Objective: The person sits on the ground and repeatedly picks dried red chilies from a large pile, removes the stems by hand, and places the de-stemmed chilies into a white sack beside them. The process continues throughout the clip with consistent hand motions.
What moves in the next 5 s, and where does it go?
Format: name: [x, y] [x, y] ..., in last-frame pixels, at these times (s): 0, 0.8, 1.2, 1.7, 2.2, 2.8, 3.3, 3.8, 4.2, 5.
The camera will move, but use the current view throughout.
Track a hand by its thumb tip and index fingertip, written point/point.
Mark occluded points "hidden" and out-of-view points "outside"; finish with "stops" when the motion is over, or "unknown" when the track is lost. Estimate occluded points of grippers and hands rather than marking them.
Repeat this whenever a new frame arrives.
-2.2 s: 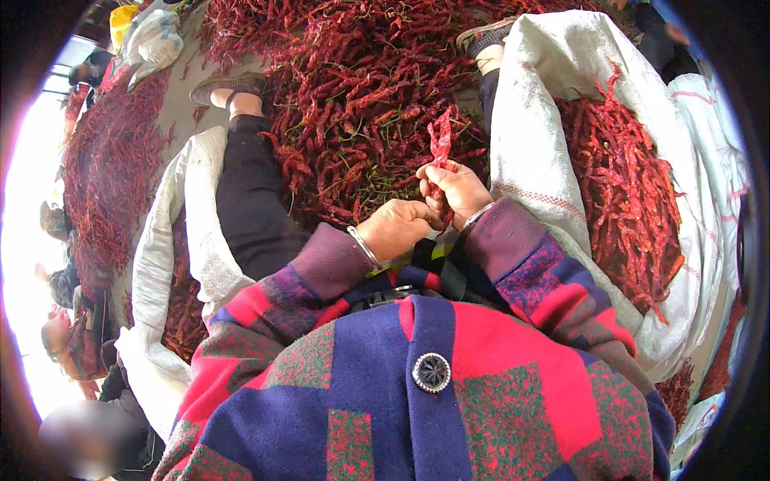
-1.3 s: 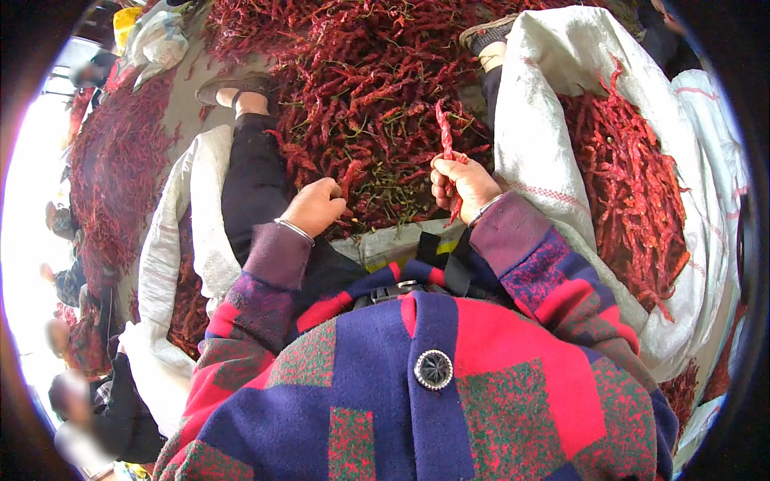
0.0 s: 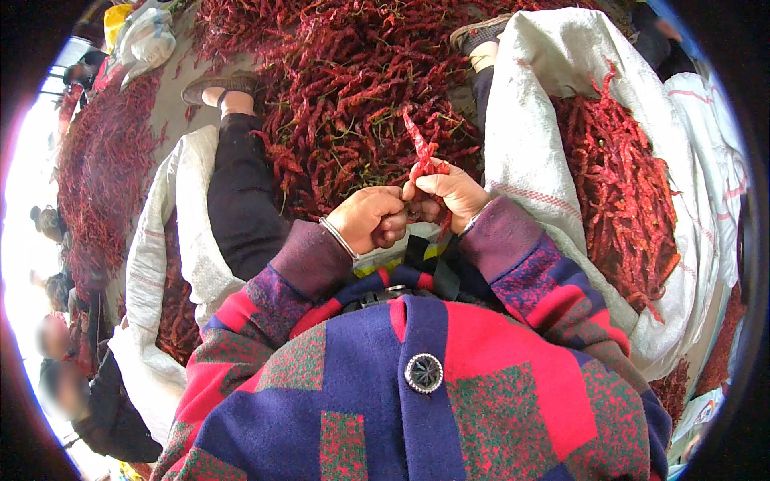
bunch of dried red chilies: [427, 168] [441, 104] [419, 66] [526, 120] [512, 128] [495, 132] [485, 135] stops
left hand: [402, 209]/[409, 204] [404, 166]/[420, 168] [372, 145]/[396, 150] [418, 207]/[433, 183] [471, 180]/[477, 169] [331, 136]/[341, 128] [298, 188]/[292, 154] [334, 176]/[321, 148] [311, 178]/[307, 152] [387, 133]/[390, 130]
right hand: [417, 179]/[417, 181] [432, 126]/[423, 122] [400, 70]/[388, 103] [513, 112]/[510, 125] [498, 126]/[494, 135] [482, 128]/[483, 136] [472, 135]/[475, 143] stops

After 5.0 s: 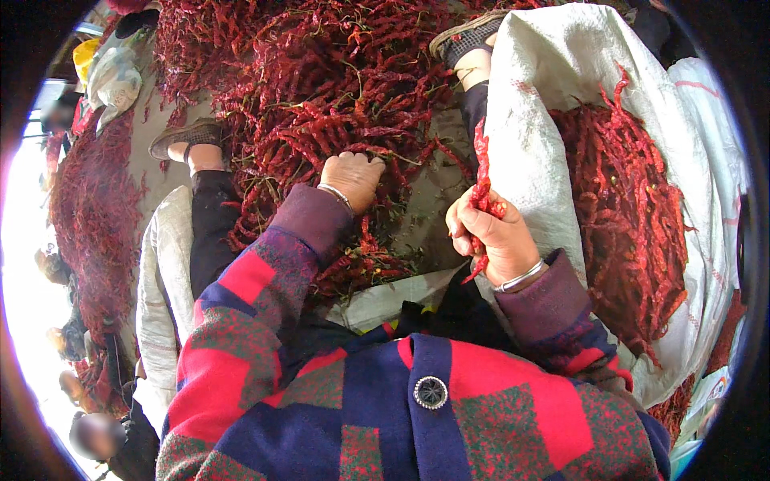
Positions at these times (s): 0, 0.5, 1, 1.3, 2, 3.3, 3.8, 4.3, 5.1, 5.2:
bunch of dried red chilies: [476, 200] [473, 201] [466, 192] [469, 197] [432, 228] [398, 246] [397, 267] [169, 281] [397, 248] [384, 257]
pale orange dried chili: hidden hidden [338, 206] [314, 230] hidden hidden hidden hidden hidden hidden
left hand: [369, 177]/[371, 170] [369, 172]/[369, 166] [327, 221]/[338, 218] [306, 255]/[319, 246] [261, 299]/[259, 281] [390, 304]/[401, 305] [395, 328]/[398, 322] [351, 295]/[350, 291] [326, 283]/[329, 273] [331, 288]/[335, 277]

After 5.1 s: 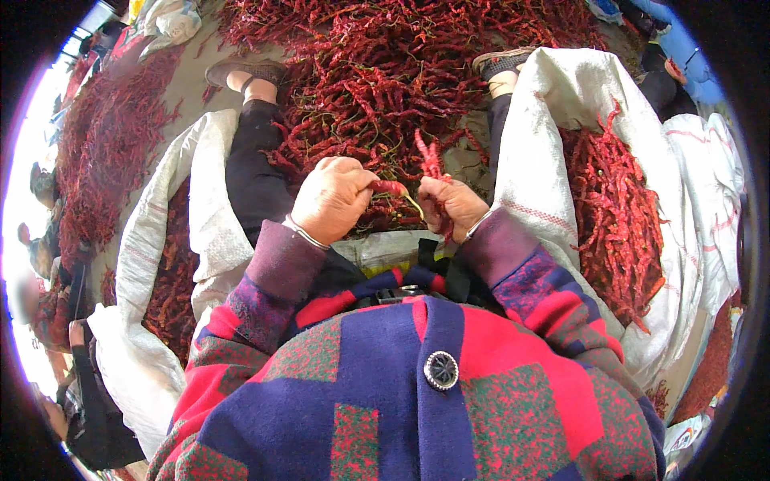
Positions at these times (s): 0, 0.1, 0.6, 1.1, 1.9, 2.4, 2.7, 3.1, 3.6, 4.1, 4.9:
bunch of dried red chilies: [434, 178] [424, 181] [410, 177] [419, 174] [455, 168] [451, 173] stops
curved red chili with green stem: [389, 188] [397, 195] [391, 163] hidden hidden hidden hidden hidden hidden hidden hidden
small dried red chili: hidden hidden hidden hidden hidden hidden hidden hidden [374, 162] [176, 171] hidden
left hand: [368, 192]/[373, 185] [372, 195]/[380, 186] [399, 218]/[407, 216] [403, 220]/[414, 222] [364, 209]/[365, 204] [362, 207]/[356, 200] [349, 182]/[344, 181] [319, 165]/[321, 159] [368, 187]/[370, 178] [190, 194]/[198, 180] [356, 161]/[359, 148]
right hand: [421, 180]/[426, 194] [409, 188]/[410, 196] [398, 197]/[395, 187] [401, 197]/[404, 190] [442, 162]/[450, 182] [438, 169]/[446, 184] [438, 169]/[445, 182] stops

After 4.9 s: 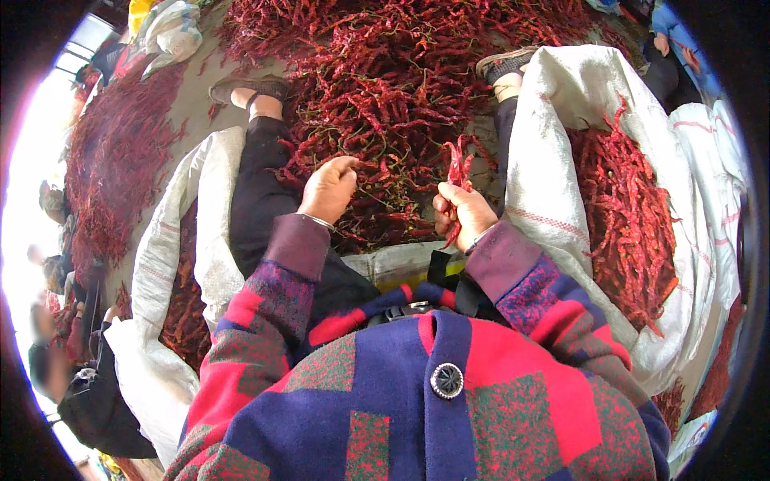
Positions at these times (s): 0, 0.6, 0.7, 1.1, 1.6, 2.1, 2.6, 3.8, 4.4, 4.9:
bunch of dried red chilies: [457, 186] [453, 186] [453, 187] [455, 177] [413, 201] [414, 208] [453, 184] [430, 193] [432, 194] [453, 182]
long thin red chili with stem: [367, 166] [364, 156] [362, 160] [413, 195] hidden hidden hidden hidden hidden hidden
left hand: [361, 177]/[363, 164] [330, 176]/[336, 170] [325, 185]/[332, 179] [373, 211]/[382, 207] [408, 217]/[413, 205] [366, 199]/[372, 205] [394, 175]/[384, 169] [386, 242]/[406, 234] [404, 245]/[412, 245] [353, 174]/[345, 165]
right hand: [442, 184]/[445, 195] [438, 187]/[442, 196] [439, 187]/[441, 195] [440, 180]/[431, 177] [407, 225]/[399, 211] [406, 221]/[403, 222] [438, 192]/[441, 194] [409, 205]/[414, 202] [413, 206]/[411, 205] [439, 183]/[440, 187]

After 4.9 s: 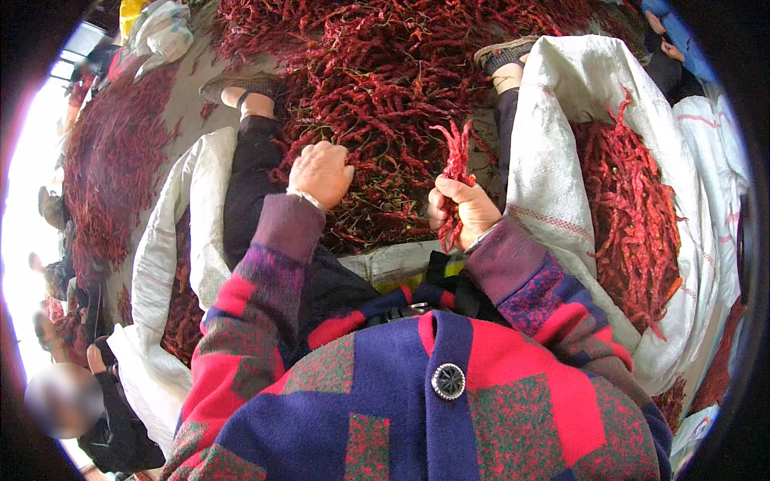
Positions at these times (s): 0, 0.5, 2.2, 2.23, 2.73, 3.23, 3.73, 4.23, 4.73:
bunch of dried red chilies: [454, 180] [453, 184] [440, 188] [440, 185] [436, 185] [429, 191] [435, 189] [639, 142] hidden
dark red dried chili: hidden [342, 157] [419, 179] [417, 170] [417, 164] [397, 181] [412, 165] hidden hidden
left hand: [351, 172]/[342, 163] [336, 167]/[334, 151] [406, 179]/[410, 166] [404, 177]/[405, 162] [423, 221]/[428, 215] [412, 230]/[419, 228] [406, 233]/[417, 228] [332, 187]/[324, 186] [341, 190]/[334, 187]
right hand: [439, 181]/[440, 186] [437, 181]/[438, 189] [423, 197]/[416, 187] [424, 195]/[417, 184] [418, 204]/[415, 188] [410, 214]/[408, 195] [418, 199]/[416, 196] [629, 144]/[625, 144] [629, 155]/[620, 142]

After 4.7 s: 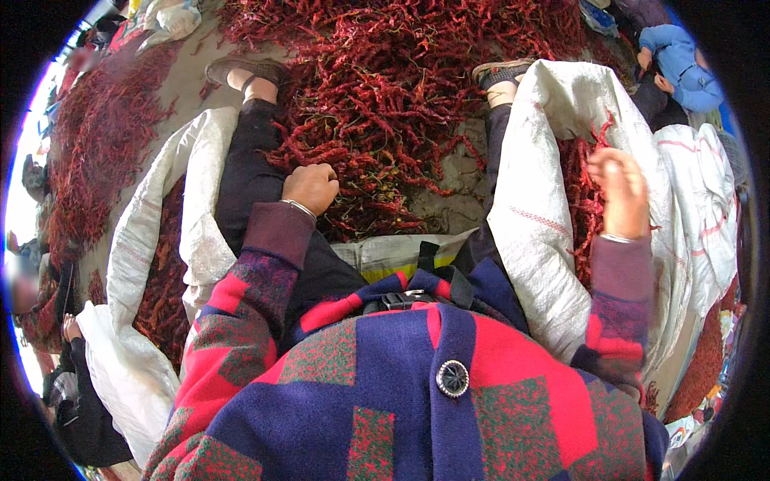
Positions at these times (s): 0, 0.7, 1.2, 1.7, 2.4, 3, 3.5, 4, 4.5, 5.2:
short stubby red chili: hidden [360, 161] [383, 181] [376, 227] hidden hidden hidden hidden hidden hidden
red-orange dried chili with stem: hidden hidden hidden hidden hidden [397, 159] [386, 180] [384, 165] [375, 157] [377, 177]
left hand: [336, 181]/[328, 178] [359, 182]/[364, 176] [370, 194]/[379, 199] [359, 246]/[378, 251] [376, 245]/[375, 245] [375, 196]/[373, 196] [352, 173]/[367, 171] [366, 179]/[373, 188] [367, 188]/[382, 194] [365, 205]/[381, 203]
right hand: [608, 162]/[600, 152] [377, 181]/[375, 173] [362, 192]/[368, 184] [375, 204]/[381, 217] [328, 124]/[332, 124] [399, 135]/[398, 135] [386, 149]/[385, 153] [393, 139]/[387, 142] [381, 145]/[382, 140] [376, 170]/[373, 178]

